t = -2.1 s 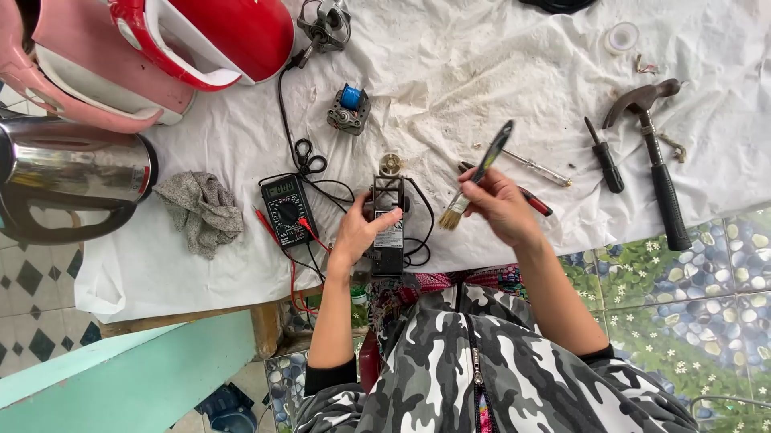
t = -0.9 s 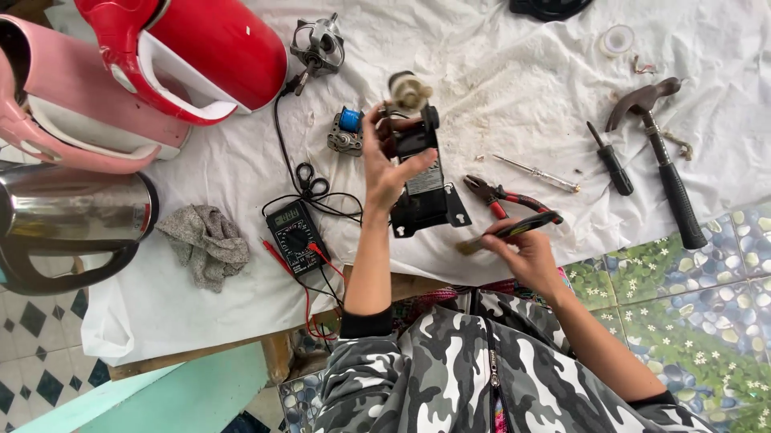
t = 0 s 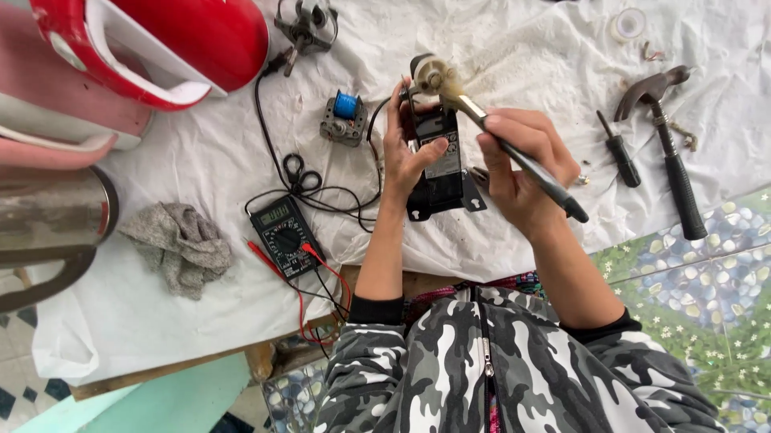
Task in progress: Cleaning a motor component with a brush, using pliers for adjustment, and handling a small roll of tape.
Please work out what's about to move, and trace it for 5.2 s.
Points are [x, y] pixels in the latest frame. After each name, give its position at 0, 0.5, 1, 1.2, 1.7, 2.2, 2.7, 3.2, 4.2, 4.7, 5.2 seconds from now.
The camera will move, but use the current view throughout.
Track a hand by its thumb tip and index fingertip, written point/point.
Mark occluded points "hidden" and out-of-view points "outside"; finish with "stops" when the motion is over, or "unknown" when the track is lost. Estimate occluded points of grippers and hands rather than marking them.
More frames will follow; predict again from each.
black motor pump assembly: [437, 142] [431, 144] [430, 148] [433, 146] [437, 154] [438, 163] [442, 161] [431, 139] [429, 140] [388, 142] [402, 152]
black-handled paintbrush: [506, 147] [489, 139] [458, 178] [460, 183] [468, 191] [468, 188] [528, 177] [537, 157] [501, 197] [503, 161] [489, 191]
left hand: [450, 143]/[406, 81] [435, 154]/[387, 90] [458, 167]/[387, 115] [461, 166]/[390, 115] [462, 175]/[400, 115] [457, 174]/[396, 115] [456, 172]/[402, 113] [433, 147]/[390, 96] [434, 149]/[388, 98] [362, 147]/[387, 116] [370, 150]/[401, 117]
right hand: [479, 131]/[488, 125] [458, 128]/[466, 119] [442, 170]/[441, 154] [445, 174]/[442, 163] [456, 192]/[456, 185] [449, 168]/[451, 172] [516, 168]/[524, 165] [525, 153]/[533, 149] [494, 216]/[493, 198] [496, 166]/[502, 161] [477, 195]/[485, 190]

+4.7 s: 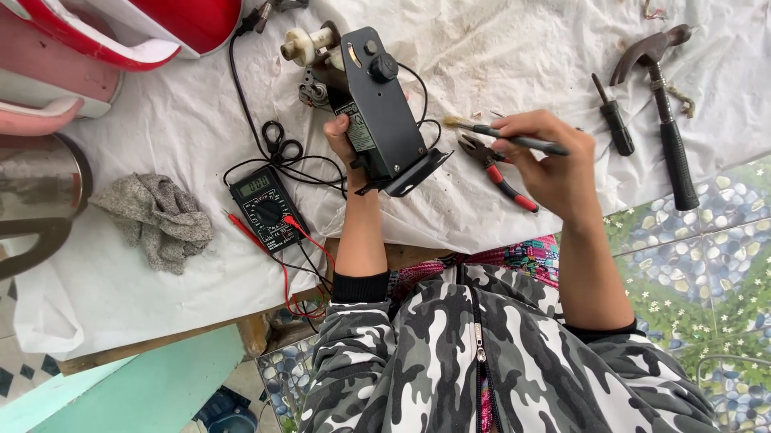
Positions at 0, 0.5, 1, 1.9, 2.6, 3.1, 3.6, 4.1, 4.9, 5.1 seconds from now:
black motor pump assembly: [377, 111] [392, 122] [400, 127] [403, 143] [388, 125] [388, 125] [380, 135] [366, 163] [357, 167] [337, 164]
black-handled paintbrush: [504, 135] [486, 169] [485, 160] [503, 134] [501, 162] [476, 184] [483, 182] [466, 192] [457, 192] [518, 169]
left hand: [348, 117]/[376, 80] [357, 120]/[391, 82] [366, 127]/[404, 100] [371, 148]/[387, 127] [347, 118]/[379, 103] [354, 111]/[395, 94] [349, 135]/[364, 102] [324, 139]/[342, 149] [363, 185]/[342, 162] [322, 186]/[323, 158]
right hand: [495, 140]/[502, 136] [473, 174]/[482, 168] [486, 180]/[484, 165] [505, 146]/[504, 136] [492, 172]/[492, 164] [479, 196]/[474, 188] [481, 183]/[481, 177] [459, 187]/[462, 184] [451, 187]/[453, 187] [525, 166]/[519, 165]

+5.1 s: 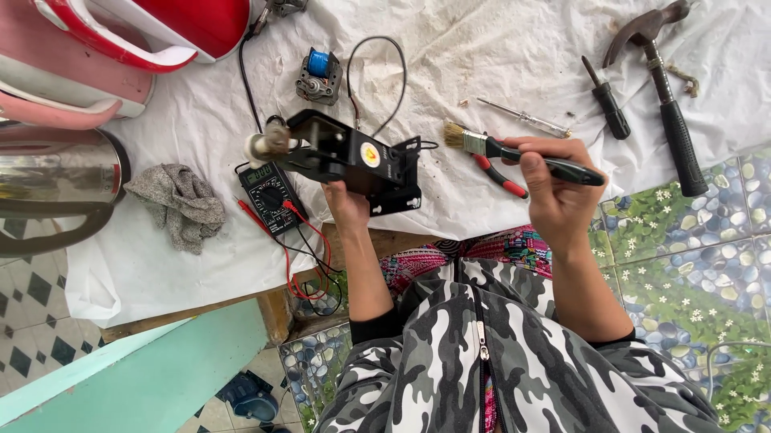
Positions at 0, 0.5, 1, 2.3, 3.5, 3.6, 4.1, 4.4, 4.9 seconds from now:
black motor pump assembly: [347, 156] [349, 165] [356, 174] [354, 177] [371, 162] [367, 154] [357, 147] [353, 165] [355, 178]
black-handled paintbrush: [520, 155] [456, 181] [447, 196] [437, 159] [455, 174] [449, 176] [413, 200] [438, 202] [442, 188]
left hand: [332, 178]/[333, 151] [312, 166]/[336, 137] [320, 182]/[344, 154] [314, 177]/[344, 156] [351, 149]/[365, 149] [351, 143]/[363, 139] [299, 157]/[354, 118] [313, 170]/[345, 128] [331, 197]/[357, 157]
right hand: [527, 152]/[522, 151] [452, 171]/[455, 166] [433, 195]/[455, 194] [428, 167]/[439, 169] [457, 176]/[467, 172] [449, 183]/[456, 177] [411, 226]/[416, 213] [434, 210]/[441, 202] [439, 198]/[450, 185]

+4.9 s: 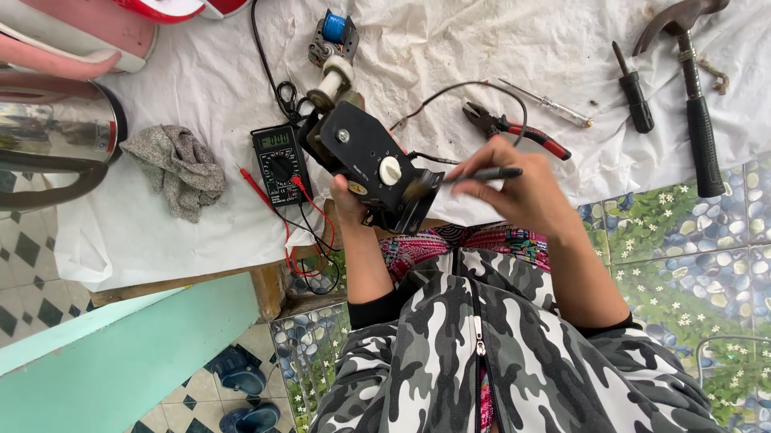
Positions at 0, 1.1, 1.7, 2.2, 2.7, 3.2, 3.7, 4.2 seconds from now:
black motor pump assembly: [364, 156] [362, 138] [364, 142] [365, 140] [361, 144] [356, 145] [306, 138] [301, 173]
black-handled paintbrush: [464, 178] [465, 182] [464, 180] [454, 185] [517, 174] [524, 118] [538, 83] [538, 83]
left hand: [338, 175]/[367, 133] [338, 160]/[364, 134] [344, 163]/[374, 137] [345, 165]/[361, 141] [348, 175]/[356, 146] [340, 167]/[323, 138] [342, 194]/[273, 132] [274, 207]/[264, 171]
right hand: [456, 186]/[469, 173] [464, 181]/[474, 172] [462, 179]/[476, 169] [445, 196]/[458, 193] [470, 164]/[474, 171] [497, 109]/[512, 77] [398, 198]/[399, 175] [397, 250]/[402, 253]

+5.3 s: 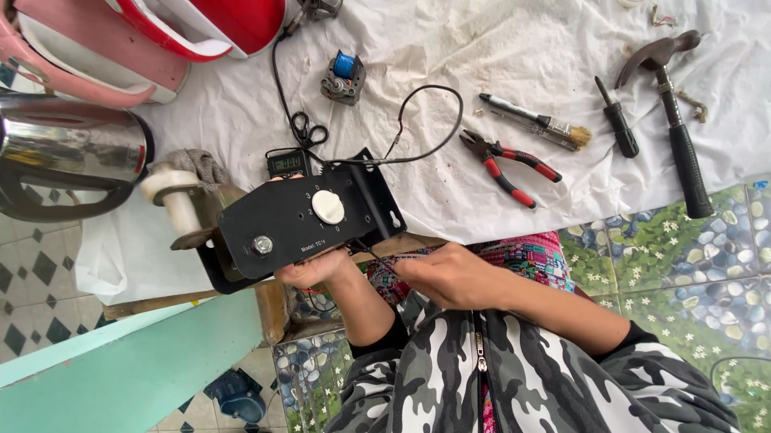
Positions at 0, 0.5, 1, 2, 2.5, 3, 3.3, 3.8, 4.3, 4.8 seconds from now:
black motor pump assembly: [293, 220] [308, 202] [335, 184] [396, 128] [402, 124] [403, 120] [400, 110] [405, 116] [405, 120] [409, 122]
left hand: [292, 215]/[278, 170] [297, 225]/[284, 183] [315, 212]/[314, 190] [397, 115]/[368, 80] [405, 115]/[377, 79] [402, 111]/[392, 91] [401, 103]/[389, 82] [411, 115]/[392, 96] [414, 120]/[386, 94] [436, 141]/[393, 95]
right hand: [412, 265]/[394, 273] [421, 250]/[406, 258] [419, 248]/[408, 252] [466, 182]/[465, 164] [466, 175]/[471, 161] [444, 188]/[444, 172] [439, 191]/[441, 176] [420, 206]/[425, 207] [423, 218]/[430, 217] [432, 219]/[432, 219]

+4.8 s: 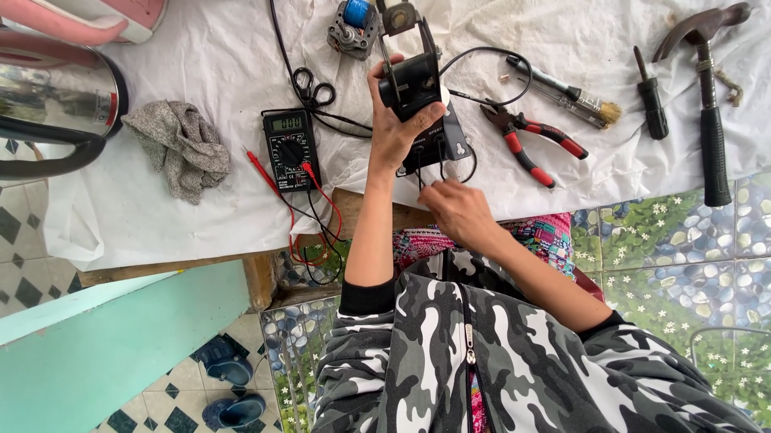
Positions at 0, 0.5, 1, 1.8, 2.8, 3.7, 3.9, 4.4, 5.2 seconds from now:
black motor pump assembly: [414, 91] [415, 95] [414, 95] [416, 101] [415, 106] [437, 80] [432, 89] [447, 103] [444, 104]
left hand: [444, 115]/[398, 58] [440, 112]/[399, 59] [444, 114]/[400, 61] [444, 121]/[402, 67] [446, 131]/[406, 69] [468, 123]/[415, 67] [461, 137]/[417, 75] [474, 159]/[429, 79] [430, 134]/[425, 120]
right hand: [431, 199]/[431, 200] [437, 187]/[443, 186] [442, 198]/[444, 195] [440, 201]/[445, 198] [454, 120]/[448, 102] [524, 148]/[532, 120] [523, 150]/[530, 121] [514, 149]/[526, 115] [477, 113]/[474, 104]

